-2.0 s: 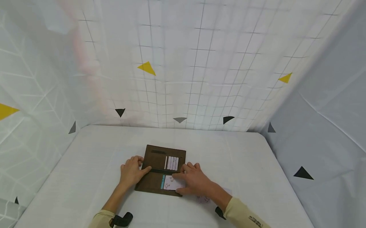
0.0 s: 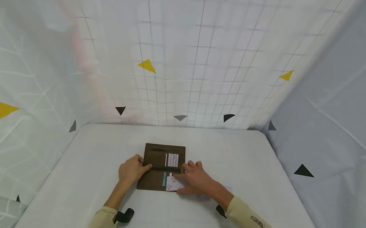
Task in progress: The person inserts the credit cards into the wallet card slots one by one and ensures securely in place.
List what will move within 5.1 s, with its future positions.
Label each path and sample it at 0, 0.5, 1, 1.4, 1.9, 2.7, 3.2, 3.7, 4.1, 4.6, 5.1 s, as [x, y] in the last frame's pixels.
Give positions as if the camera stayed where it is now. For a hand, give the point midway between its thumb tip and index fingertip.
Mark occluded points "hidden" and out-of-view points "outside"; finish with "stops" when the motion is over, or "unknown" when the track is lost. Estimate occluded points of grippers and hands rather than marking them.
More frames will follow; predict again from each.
right hand: [180, 184] [185, 181] [183, 181] [184, 180] [183, 179] [184, 180] [189, 183] [189, 182] [186, 182] [188, 180] [185, 180]

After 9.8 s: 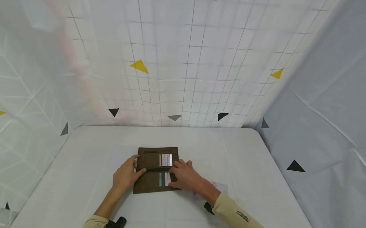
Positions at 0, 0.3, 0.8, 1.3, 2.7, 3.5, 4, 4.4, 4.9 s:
right hand: [172, 180] [172, 179] [173, 179] [173, 179] [221, 187] [223, 192] [222, 192] [222, 190] [222, 188]

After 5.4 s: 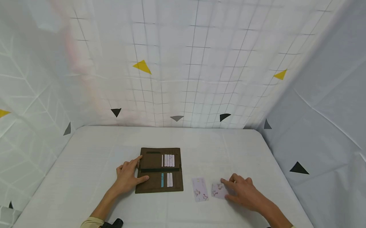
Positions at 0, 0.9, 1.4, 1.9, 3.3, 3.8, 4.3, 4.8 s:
pale pink floral card: [221, 191] [220, 185] [221, 183] [221, 181] [190, 174] [175, 181] [174, 182] [175, 179]
right hand: [227, 190] [228, 192] [228, 188] [227, 185] [197, 177] [181, 181] [181, 181] [180, 177]

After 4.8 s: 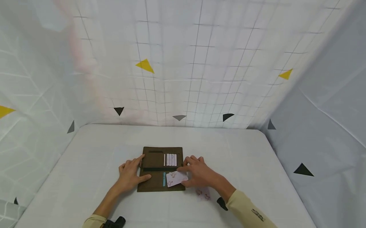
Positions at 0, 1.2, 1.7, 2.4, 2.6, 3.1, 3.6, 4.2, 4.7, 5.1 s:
pale pink floral card: [177, 179] [172, 179] [170, 179] stops
right hand: [182, 177] [180, 179] [173, 181] [172, 181] [172, 181] [175, 180] [203, 185] [208, 185] [210, 188] [210, 188]

